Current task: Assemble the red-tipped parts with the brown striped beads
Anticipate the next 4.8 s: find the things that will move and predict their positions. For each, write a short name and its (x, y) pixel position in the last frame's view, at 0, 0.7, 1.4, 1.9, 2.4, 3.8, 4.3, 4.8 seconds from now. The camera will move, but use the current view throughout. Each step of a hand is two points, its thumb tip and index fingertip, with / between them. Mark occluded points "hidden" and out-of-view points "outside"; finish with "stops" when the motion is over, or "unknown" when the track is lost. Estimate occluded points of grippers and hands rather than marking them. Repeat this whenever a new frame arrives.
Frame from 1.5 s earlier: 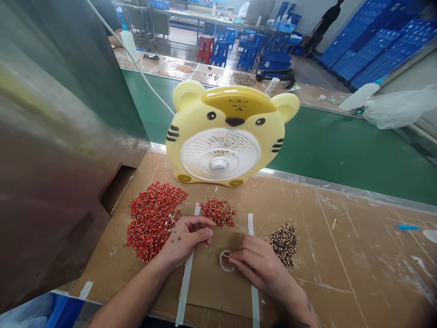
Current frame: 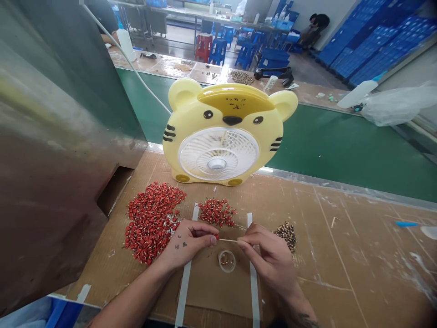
thin wooden toothpick: (229, 241) (234, 249) (227, 259) (227, 259) (227, 259) (227, 259) (227, 259) (226, 263)
small red-tipped part: (217, 237) (215, 236) (216, 238) (216, 236) (216, 234) (229, 214) hidden hidden
brown striped bead: hidden hidden hidden (238, 236) (220, 234) hidden hidden hidden
left hand: (218, 239)/(219, 235) (218, 239)/(217, 235) (216, 237)/(215, 233) (217, 239)/(217, 235) (216, 239)/(218, 236) (181, 217)/(185, 220) (183, 218)/(185, 225) (208, 232)/(206, 231)
right hand: (241, 241)/(239, 248) (244, 249)/(244, 258) (266, 240)/(260, 242) (244, 238)/(239, 241) (225, 237)/(222, 239) (233, 214)/(231, 215) (237, 248)/(234, 246) (232, 261)/(228, 267)

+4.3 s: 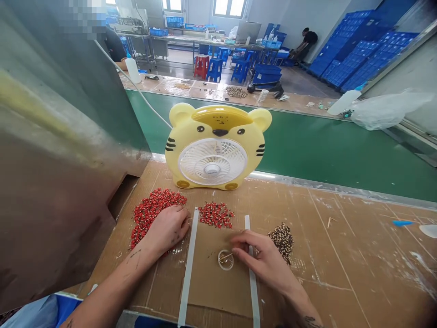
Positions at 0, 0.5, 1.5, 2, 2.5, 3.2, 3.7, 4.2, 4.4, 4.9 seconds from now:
thin wooden toothpick: (227, 257) (224, 261) (230, 257) (225, 242) (230, 256) (226, 260) stops
small red-tipped part: hidden (206, 229) (215, 240) (216, 241) (217, 241) (215, 238) (215, 239) (213, 235) stops
brown striped bead: hidden hidden hidden hidden hidden hidden hidden (227, 234) (217, 232) (215, 234)
left hand: (184, 220)/(186, 227) (207, 231)/(206, 231) (215, 243)/(214, 238) (218, 244)/(217, 240) (216, 244)/(216, 240) (215, 241)/(215, 238) (216, 243)/(215, 239) (215, 239)/(214, 235) stops
right hand: (235, 246)/(232, 245) (230, 258)/(227, 265) (237, 254)/(237, 262) (234, 242)/(232, 248) (236, 255)/(236, 261) (265, 237)/(260, 243) (265, 238)/(269, 251) (232, 235)/(227, 236) (221, 233)/(217, 234) (219, 236)/(215, 238)

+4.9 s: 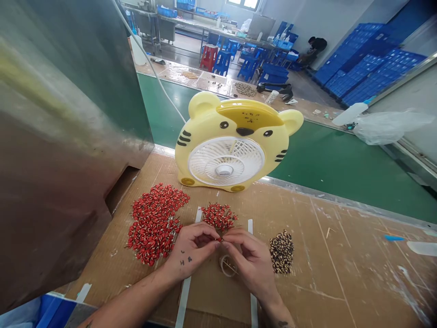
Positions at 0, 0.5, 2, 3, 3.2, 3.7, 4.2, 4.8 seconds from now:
thin wooden toothpick: (229, 266) (229, 266) (229, 266) (227, 263) (228, 263) (230, 262) (229, 265) (238, 260)
left hand: (219, 243)/(220, 243) (217, 241)/(221, 243) (177, 223)/(180, 232) (223, 244)/(224, 239) (223, 241)/(223, 238) (224, 246)/(223, 240) (224, 250)/(225, 243) (225, 252)/(226, 248)
right hand: (226, 242)/(222, 244) (225, 242)/(220, 242) (249, 226)/(243, 227) (237, 264)/(232, 268) (237, 264)/(231, 267) (238, 267)/(234, 273) (237, 265)/(234, 272) (247, 261)/(246, 269)

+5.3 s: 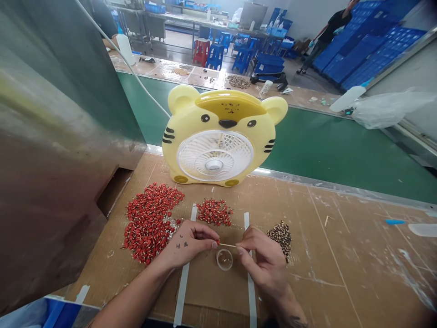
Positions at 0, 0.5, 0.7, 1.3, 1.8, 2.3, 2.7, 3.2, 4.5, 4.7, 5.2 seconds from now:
thin wooden toothpick: (229, 245) (229, 242) (229, 242) (225, 257) stops
small red-tipped part: (218, 242) (217, 238) (217, 237) (217, 236) (216, 234) (217, 235) (217, 235) (220, 236) (216, 233) (216, 233) (236, 223)
left hand: (219, 246)/(221, 242) (218, 241)/(218, 236) (218, 241)/(218, 236) (218, 237)/(216, 234) (217, 237)/(216, 234) (218, 237)/(216, 234) (219, 238)/(218, 235) (217, 238)/(222, 238) (214, 236)/(214, 233) (215, 234)/(215, 232) (201, 226)/(207, 224)
right hand: (240, 248)/(238, 253) (239, 244)/(239, 253) (244, 243)/(245, 256) (273, 238)/(268, 240) (264, 247)/(257, 249) (263, 246)/(259, 250) (263, 246)/(260, 250) (226, 238)/(223, 240) (219, 236)/(215, 239) (218, 234)/(215, 237) (240, 224)/(237, 228)

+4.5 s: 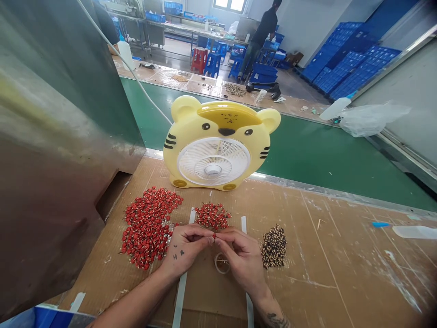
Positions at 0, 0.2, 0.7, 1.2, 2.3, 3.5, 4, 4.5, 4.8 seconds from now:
thin wooden toothpick: (223, 261) (223, 261) (223, 261) (223, 261) (222, 264) (226, 247) (224, 248) (223, 262) (223, 262)
small red-tipped part: (214, 237) (215, 237) (234, 227) hidden hidden hidden hidden hidden hidden
left hand: (213, 239)/(213, 236) (214, 238)/(214, 235) (201, 230)/(206, 227) (172, 228)/(175, 234) (215, 246)/(217, 250) (216, 250)/(218, 255) (216, 250)/(217, 255) (215, 249)/(214, 254) (215, 248)/(213, 254)
right hand: (218, 239)/(214, 243) (217, 237)/(214, 240) (238, 228)/(235, 232) (246, 233)/(241, 236) (228, 260)/(227, 266) (237, 247)/(239, 256) (234, 244)/(240, 257) (251, 248)/(253, 256) (268, 244)/(263, 246)

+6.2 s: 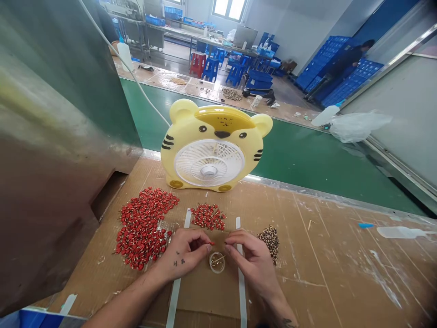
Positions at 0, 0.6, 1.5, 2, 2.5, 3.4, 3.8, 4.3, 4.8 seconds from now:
small red-tipped part: (212, 243) (212, 245) (212, 245) (219, 217) hidden hidden hidden hidden hidden
brown striped bead: (225, 243) (213, 243) (213, 243) hidden hidden hidden hidden hidden hidden
left hand: (210, 247)/(211, 253) (210, 248)/(211, 254) (212, 246)/(211, 255) (172, 229)/(175, 233) (167, 234)/(174, 242) (207, 236)/(210, 233) (205, 243)/(204, 232) (206, 242)/(204, 235) (208, 244)/(207, 236)
right hand: (229, 245)/(226, 245) (217, 247)/(213, 249) (215, 245)/(213, 251) (221, 216)/(218, 218) (230, 247)/(226, 250) (224, 258)/(219, 262) stops

